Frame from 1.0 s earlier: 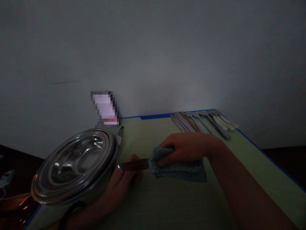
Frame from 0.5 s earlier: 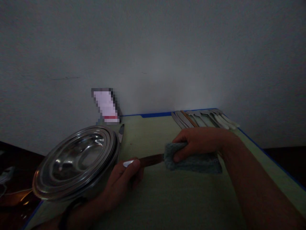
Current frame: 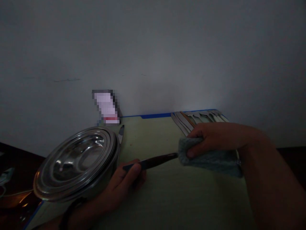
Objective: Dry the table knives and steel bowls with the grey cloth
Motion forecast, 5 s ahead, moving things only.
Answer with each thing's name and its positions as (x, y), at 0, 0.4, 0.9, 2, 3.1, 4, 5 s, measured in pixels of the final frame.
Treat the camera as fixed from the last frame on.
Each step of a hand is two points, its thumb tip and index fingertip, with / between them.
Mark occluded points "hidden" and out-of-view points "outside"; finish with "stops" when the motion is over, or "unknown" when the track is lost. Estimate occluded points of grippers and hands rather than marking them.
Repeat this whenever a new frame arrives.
grey cloth: (209, 160) (194, 162) (220, 149) (209, 156) (172, 185) (202, 163) (183, 162)
steel table knife: (176, 155) (164, 157) (178, 146) (173, 153) (207, 149) (170, 160) (154, 130)
left hand: (140, 163)/(141, 182) (139, 158)/(137, 180) (137, 155)/(139, 172) (139, 162)/(142, 184) (150, 176)/(153, 189) (139, 162)/(142, 176) (134, 145)/(135, 162)
right hand: (189, 158)/(188, 157) (175, 162)/(176, 162) (202, 143)/(199, 148) (188, 152)/(186, 153) (157, 176)/(157, 174) (179, 159)/(181, 161) (180, 137)/(175, 134)

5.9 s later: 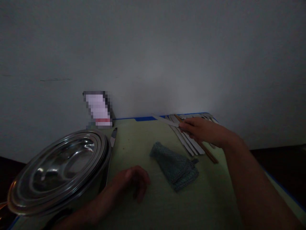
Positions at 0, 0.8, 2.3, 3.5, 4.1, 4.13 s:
grey cloth: (175, 166) (175, 166) (175, 180) (157, 149) (154, 151) (155, 150)
steel table knife: (178, 126) (180, 126) (185, 152) stops
steel table knife: (112, 146) (112, 146) (112, 146) (127, 156) (139, 160) (140, 160)
left hand: (133, 166)/(148, 184) (140, 180)/(146, 200) (143, 185)/(143, 161) (148, 181)/(153, 159) (140, 178)/(144, 159) (140, 178)/(143, 157)
right hand: (179, 125)/(182, 135) (182, 130)/(179, 125) (159, 175)/(156, 165) (162, 132)/(162, 125) stops

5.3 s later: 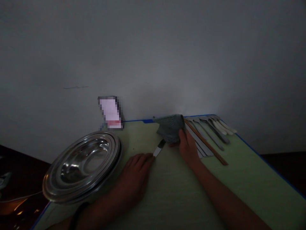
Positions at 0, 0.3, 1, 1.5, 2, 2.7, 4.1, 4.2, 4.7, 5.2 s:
grey cloth: (170, 128) (169, 128) (169, 129) (168, 129) (172, 126) (164, 131) (163, 133) (163, 133) (150, 132) (160, 145)
steel table knife: (155, 155) (150, 164) (144, 166) (146, 174) (149, 167) (149, 161) (154, 165) (154, 165) (150, 164) (155, 171)
left hand: (147, 172)/(156, 158) (143, 173)/(144, 171) (141, 174)/(140, 175) (144, 178)/(142, 183) (152, 165)/(156, 177) (149, 168)/(156, 160) (155, 171)/(158, 164) (157, 174)/(158, 164) (151, 164)/(152, 157) (156, 175)/(159, 169)
right hand: (180, 130)/(176, 134) (181, 130)/(176, 133) (180, 130)/(176, 129) (180, 130)/(176, 130) (183, 129)/(180, 130) (176, 132)/(171, 131) (172, 134)/(166, 133) (171, 134)/(165, 132) (167, 142)/(153, 140) (166, 138)/(164, 136)

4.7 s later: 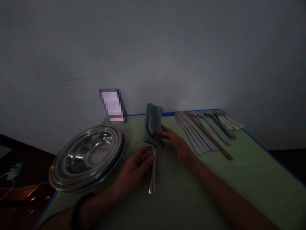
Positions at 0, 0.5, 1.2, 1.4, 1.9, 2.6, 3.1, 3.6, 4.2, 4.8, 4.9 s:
grey cloth: (153, 125) (163, 138) (178, 134) (179, 135) (174, 135) stops
steel table knife: (153, 157) (158, 164) (172, 155) (173, 152) (172, 154) (172, 152) (172, 152) (172, 145) stops
left hand: (155, 157)/(155, 150) (160, 167)/(163, 162) (164, 194)/(171, 178) (165, 189)/(171, 178) (166, 191)/(169, 184) (165, 192)/(169, 186) (165, 193)/(169, 186) (160, 187)/(166, 175) (162, 181)/(165, 177) (160, 176)/(165, 178) (161, 176)/(165, 178)
right hand: (171, 135)/(157, 133) (169, 131)/(167, 129) (182, 125)/(177, 128) (183, 123)/(176, 126) (180, 123)/(175, 125) (183, 121)/(171, 124) (183, 121)/(171, 124) (182, 121)/(171, 124) (181, 122)/(172, 124) (179, 123)/(172, 125) (179, 124)/(173, 125)

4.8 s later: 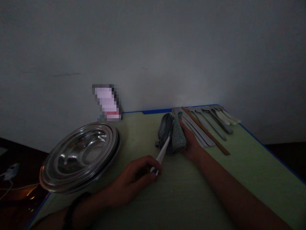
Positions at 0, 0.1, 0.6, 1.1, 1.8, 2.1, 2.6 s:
grey cloth: (172, 133) (172, 133) (170, 134) (163, 134) (172, 129) (180, 133) (160, 126)
steel table knife: (167, 142) (167, 142) (166, 143) (160, 154) (167, 148) (169, 152) (159, 145)
left hand: (156, 174)/(161, 175) (157, 174)/(161, 175) (157, 173)/(162, 172) (156, 171)/(157, 151) (158, 171)/(164, 157) (159, 175)/(160, 164) (157, 176)/(160, 173)
right hand: (176, 120)/(169, 122) (176, 120)/(170, 122) (174, 121)/(169, 123) (162, 132)/(163, 125) (178, 122)/(174, 119) (178, 122)/(180, 127) (160, 109)/(159, 118)

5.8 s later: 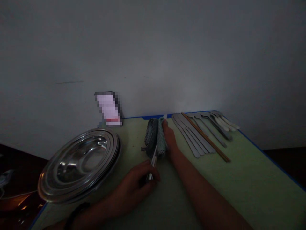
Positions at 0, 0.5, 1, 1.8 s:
grey cloth: (155, 137) (160, 135) stops
steel table knife: (156, 150) (159, 156) (164, 160) (159, 155)
left hand: (153, 184)/(159, 186) (152, 193)/(158, 200) (162, 212)/(173, 198) (150, 193)/(155, 202)

